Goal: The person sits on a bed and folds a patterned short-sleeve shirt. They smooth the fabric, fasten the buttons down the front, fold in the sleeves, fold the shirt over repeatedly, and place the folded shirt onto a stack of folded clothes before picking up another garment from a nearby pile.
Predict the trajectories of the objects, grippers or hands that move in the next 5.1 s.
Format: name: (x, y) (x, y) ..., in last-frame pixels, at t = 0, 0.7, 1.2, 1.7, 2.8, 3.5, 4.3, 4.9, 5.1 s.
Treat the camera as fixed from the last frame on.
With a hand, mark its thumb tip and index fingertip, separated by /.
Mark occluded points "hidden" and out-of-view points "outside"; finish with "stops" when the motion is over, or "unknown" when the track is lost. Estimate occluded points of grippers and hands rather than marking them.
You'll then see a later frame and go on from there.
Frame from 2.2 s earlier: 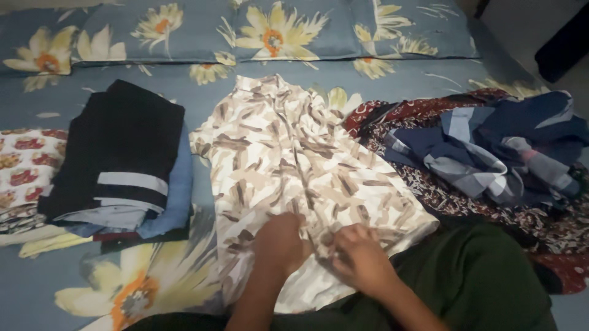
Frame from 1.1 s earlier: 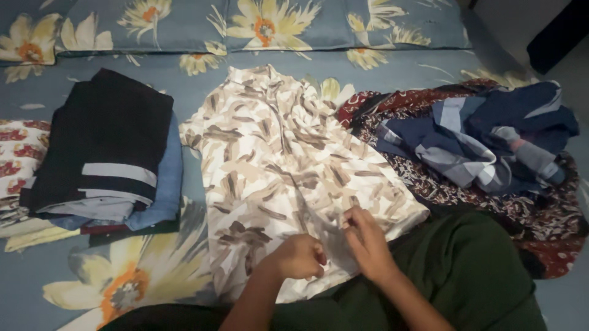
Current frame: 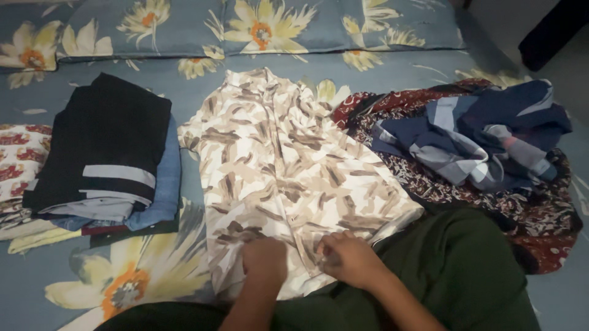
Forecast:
cream and brown patterned short-sleeve shirt: (287, 182) (287, 178) (295, 182) (287, 172) (282, 163) (285, 159) (291, 158) (300, 158) (305, 158)
left hand: (275, 259)/(272, 257) (296, 224)/(286, 224) (286, 141)/(274, 134) (268, 130)/(258, 124) (329, 113)/(312, 117) (325, 102)/(325, 105) (355, 134)/(347, 139) (373, 177)/(380, 173) (389, 175)/(389, 171)
right hand: (324, 268)/(323, 252) (357, 195)/(351, 180) (357, 169)/(364, 148) (357, 152)/(361, 152) (353, 170)/(357, 163) (365, 161)/(371, 160) (369, 154)/(375, 153) (391, 142)/(391, 141) (400, 143)/(397, 143)

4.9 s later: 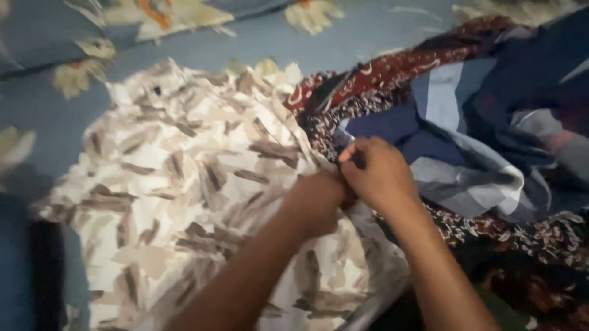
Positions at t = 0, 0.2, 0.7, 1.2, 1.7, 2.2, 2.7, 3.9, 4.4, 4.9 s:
cream and brown patterned short-sleeve shirt: (216, 211) (221, 213) (221, 234) (216, 228) (223, 237) (222, 234) (227, 225) (225, 218) (228, 210) (230, 207)
left hand: (329, 211)/(340, 202) (351, 205)/(352, 197) (281, 255)/(268, 237) (250, 297)/(247, 299) (262, 310)/(259, 315) (264, 304)/(261, 305) (267, 299)/(267, 299) (249, 255)/(245, 235) (224, 234)/(219, 225) (220, 188)/(222, 191)
right hand: (345, 164)/(347, 159) (357, 170)/(353, 167) (302, 257)/(298, 237) outside/(264, 315) (352, 300)/(335, 277) (370, 271)/(358, 248) (391, 245)/(399, 242) (250, 271)/(240, 236) (244, 256)/(239, 221) (240, 262)/(237, 226)

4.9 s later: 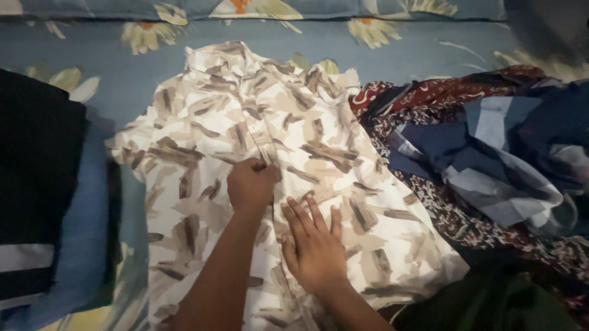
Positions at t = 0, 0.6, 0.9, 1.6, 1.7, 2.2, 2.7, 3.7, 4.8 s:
cream and brown patterned short-sleeve shirt: (281, 188) (276, 188) (267, 185) (270, 183) (269, 185) (267, 198) (262, 224) (271, 231) (323, 172)
left hand: (272, 169)/(270, 174) (256, 137)/(237, 119) (229, 130)/(225, 117) (276, 179)/(259, 149) (278, 186)/(261, 155) (276, 290)/(267, 243) (229, 324)/(205, 286) (221, 320)/(207, 314) (425, 226)/(419, 220)
right hand: (286, 241)/(287, 207) (285, 240)/(285, 207) (283, 242)/(282, 209) (281, 239)/(282, 205) (281, 240)/(283, 206) (281, 323)/(277, 274) outside/(279, 307) outside/(276, 311) (426, 210)/(419, 196)

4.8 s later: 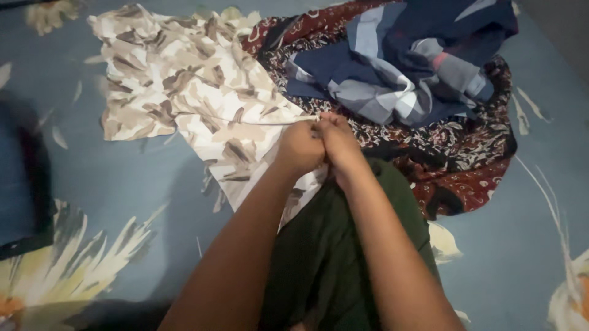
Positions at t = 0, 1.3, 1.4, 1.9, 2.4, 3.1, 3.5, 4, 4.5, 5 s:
cream and brown patterned short-sleeve shirt: (221, 106) (205, 109) (204, 109) (165, 114) outside hidden outside hidden (51, 86) outside
left hand: (322, 138)/(320, 136) (306, 171)/(295, 165) (308, 179)/(292, 162) (217, 203)/(211, 187) unknown
right hand: (321, 124)/(320, 116) (283, 139)/(286, 133) (289, 148)/(288, 146) (244, 146)/(255, 91) unknown

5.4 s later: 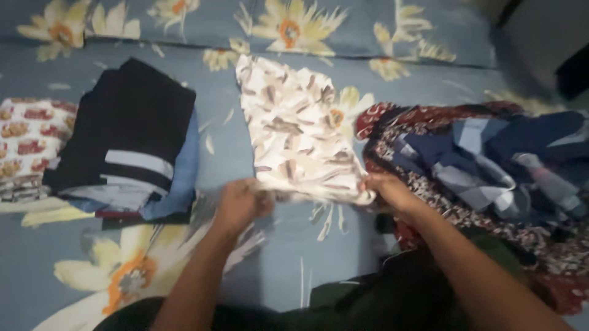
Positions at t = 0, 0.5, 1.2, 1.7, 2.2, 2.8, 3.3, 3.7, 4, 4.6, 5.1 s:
cream and brown patterned short-sleeve shirt: (296, 133) (298, 165) (299, 166) (296, 161) (297, 172) (296, 187) (304, 177) (284, 166) (283, 167) (300, 164) (297, 167)
left hand: (263, 185)/(274, 191) (277, 258)/(272, 247) (312, 275)/(313, 247) (289, 241)/(289, 240) (280, 263)/(282, 257) (299, 249)/(292, 237) (319, 211)/(315, 190) (338, 147)/(335, 134) (324, 131)/(320, 122) (282, 145)/(266, 129) (301, 129)/(292, 132)
right hand: (364, 184)/(357, 188) (363, 233)/(363, 241) (366, 276)/(339, 238) (353, 238)/(346, 230) (364, 261)/(352, 249) (370, 234)/(357, 221) (368, 194)/(354, 171) (356, 176)/(350, 151) (353, 174)/(350, 148) (351, 177)/(345, 153) (348, 176)/(344, 151)

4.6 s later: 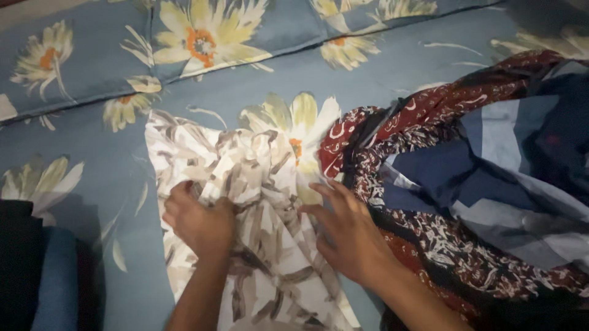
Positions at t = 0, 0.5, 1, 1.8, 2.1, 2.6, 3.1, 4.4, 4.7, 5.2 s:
cream and brown patterned short-sleeve shirt: (244, 234) (240, 240) (239, 247) (237, 244) (222, 235) (239, 251) (244, 255) (259, 302) (249, 313) (258, 283)
left hand: (219, 203)/(188, 187) (241, 169)/(232, 175) (135, 165)/(145, 172) (264, 173)/(247, 148) (283, 157)/(262, 140) (169, 185)/(167, 187) (178, 191)/(161, 177) outside outside outside
right hand: (320, 240)/(304, 208) (316, 240)/(300, 208) (302, 258)/(289, 227) (307, 246)/(297, 214) (308, 236)/(299, 208) (303, 245)/(292, 215) (288, 271)/(276, 236) outside outside/(343, 318) outside/(337, 328)

